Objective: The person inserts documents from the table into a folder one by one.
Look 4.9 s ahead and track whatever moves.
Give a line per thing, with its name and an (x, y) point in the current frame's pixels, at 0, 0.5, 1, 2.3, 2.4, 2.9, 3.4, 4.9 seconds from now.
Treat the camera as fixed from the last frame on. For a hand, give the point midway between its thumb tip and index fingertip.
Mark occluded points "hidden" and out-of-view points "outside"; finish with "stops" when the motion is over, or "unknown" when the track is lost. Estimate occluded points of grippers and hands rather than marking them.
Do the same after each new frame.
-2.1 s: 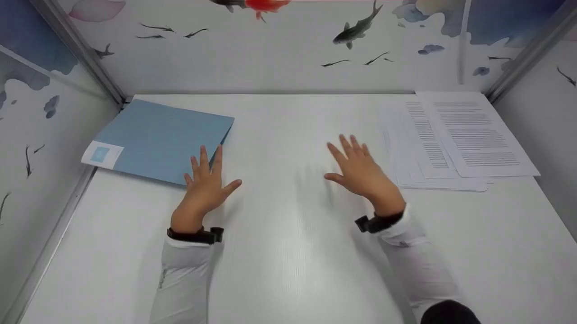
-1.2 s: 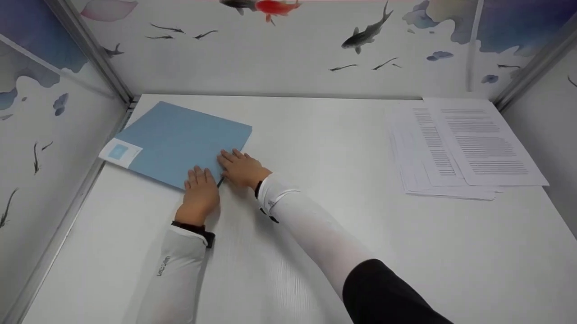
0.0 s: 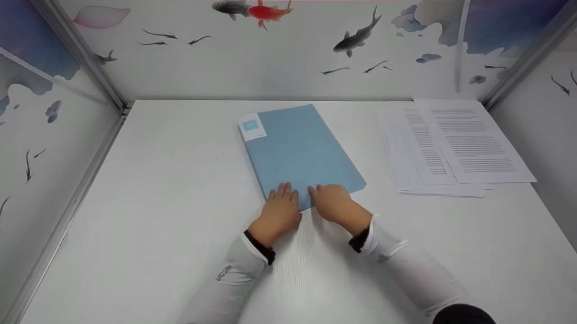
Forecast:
blue folder with metal clip: (300, 155) (327, 172) (329, 172) (329, 166) (328, 164) (326, 163) (336, 167) (309, 172)
left hand: (301, 203) (320, 223) (309, 212) (309, 200) (308, 198) (302, 194) (309, 194) (260, 172)
right hand: (316, 196) (333, 221) (336, 222) (396, 172) (396, 174) (372, 201) (368, 206) (366, 207)

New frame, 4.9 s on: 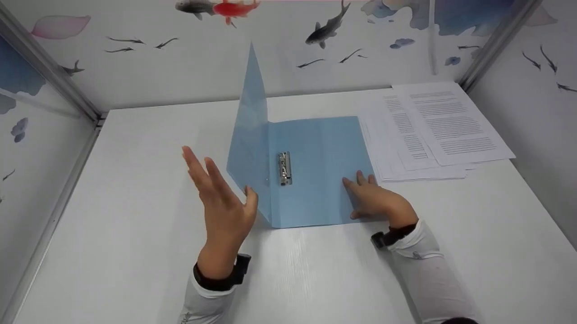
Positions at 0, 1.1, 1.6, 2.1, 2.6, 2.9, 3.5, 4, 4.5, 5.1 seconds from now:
blue folder with metal clip: (287, 169) (274, 171) (274, 175) stops
left hand: (233, 175) (259, 198) (279, 187) (286, 190) (288, 192) unknown
right hand: (351, 198) (350, 198) (347, 199) (348, 197) (327, 185) (300, 168) stops

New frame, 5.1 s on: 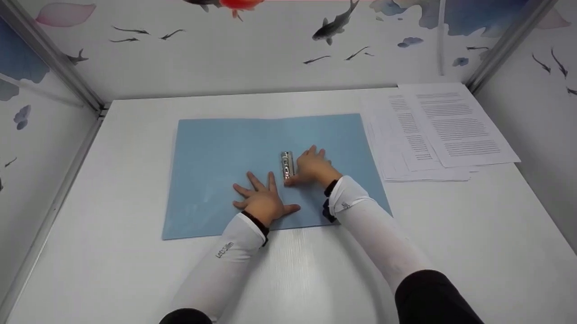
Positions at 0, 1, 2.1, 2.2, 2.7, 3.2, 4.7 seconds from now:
right hand: (300, 168) (291, 161) (285, 153) (285, 148) (285, 137) (285, 140) (297, 126)

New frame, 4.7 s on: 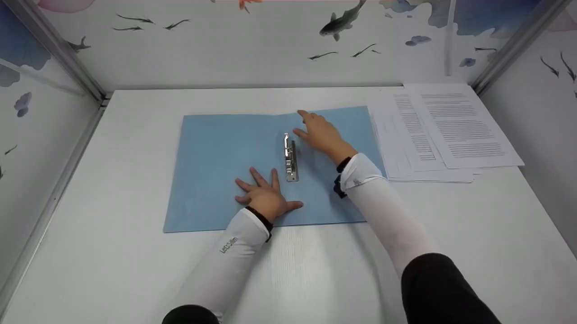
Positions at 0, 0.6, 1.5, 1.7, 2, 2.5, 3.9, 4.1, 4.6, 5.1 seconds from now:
printed paper sheet: (462, 125) (462, 125) (461, 126) (458, 128) (455, 131) (453, 132) (448, 136) (447, 133) (457, 104) (403, 103)
right hand: (301, 122) (417, 116) (450, 156) (445, 160) (439, 160) (488, 164) (491, 167) (493, 163) (495, 147) (444, 149)

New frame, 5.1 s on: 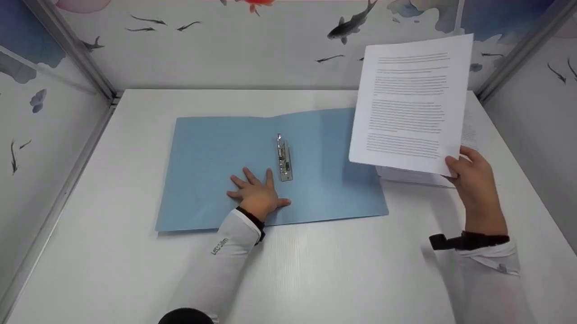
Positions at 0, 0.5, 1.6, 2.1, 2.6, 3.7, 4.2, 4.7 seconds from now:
printed paper sheet: (409, 106) (354, 136) (328, 160) stops
right hand: (450, 152) (404, 169) (378, 182) (376, 182) (376, 182) (391, 172) (464, 151) (493, 161)

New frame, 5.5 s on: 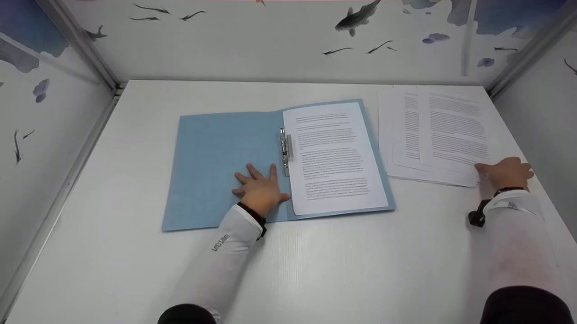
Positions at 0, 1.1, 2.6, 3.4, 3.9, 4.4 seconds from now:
printed paper sheet: (458, 131) (460, 131) (363, 120) (347, 143) (336, 148) (332, 151)
right hand: (495, 167) (506, 170) (417, 165) (402, 172) (394, 174) (387, 177)

